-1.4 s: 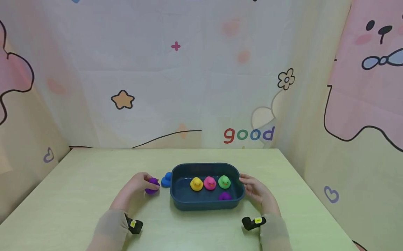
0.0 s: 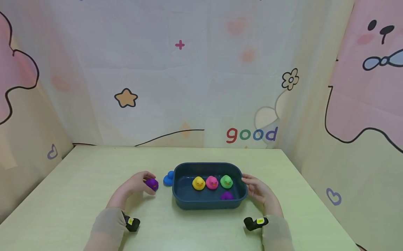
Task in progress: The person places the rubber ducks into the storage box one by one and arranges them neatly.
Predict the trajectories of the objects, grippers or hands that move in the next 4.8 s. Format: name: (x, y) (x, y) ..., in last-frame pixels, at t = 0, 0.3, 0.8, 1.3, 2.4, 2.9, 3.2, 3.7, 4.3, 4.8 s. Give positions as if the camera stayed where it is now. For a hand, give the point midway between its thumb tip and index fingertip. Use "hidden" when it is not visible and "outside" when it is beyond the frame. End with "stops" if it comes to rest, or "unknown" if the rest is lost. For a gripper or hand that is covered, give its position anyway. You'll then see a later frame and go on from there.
purple rubber duck: (152, 185) (152, 184) (152, 183) (151, 177) (163, 163) (191, 170) (203, 177) (211, 186) (214, 192) (215, 194)
left hand: (160, 181) (160, 182) (160, 181) (159, 174) (170, 160) (196, 167) (208, 174) (215, 183) (218, 190) (217, 191)

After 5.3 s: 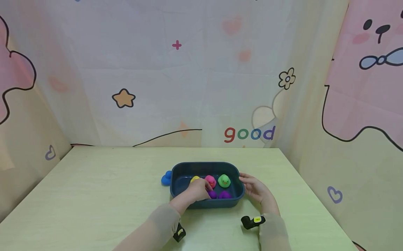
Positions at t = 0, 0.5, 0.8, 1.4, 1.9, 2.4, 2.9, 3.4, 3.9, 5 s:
blue rubber duck: (166, 178) (166, 178) (166, 178) (166, 178) (166, 178) (166, 179) (166, 178) (163, 177) (156, 177) (153, 178)
left hand: (213, 191) (211, 181) (197, 166) (172, 158) (172, 166) (176, 173) (175, 172) (171, 172) (164, 172) (162, 173)

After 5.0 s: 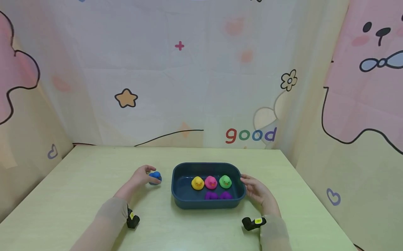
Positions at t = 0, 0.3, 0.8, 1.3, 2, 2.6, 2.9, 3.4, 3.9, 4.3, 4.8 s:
blue rubber duck: (155, 178) (155, 177) (155, 176) (155, 174) (153, 168) (165, 164) (175, 164) (193, 176) (198, 186) (200, 189) (199, 193)
left hand: (163, 172) (163, 174) (163, 173) (162, 170) (161, 165) (172, 160) (182, 161) (197, 172) (203, 182) (204, 186) (201, 190)

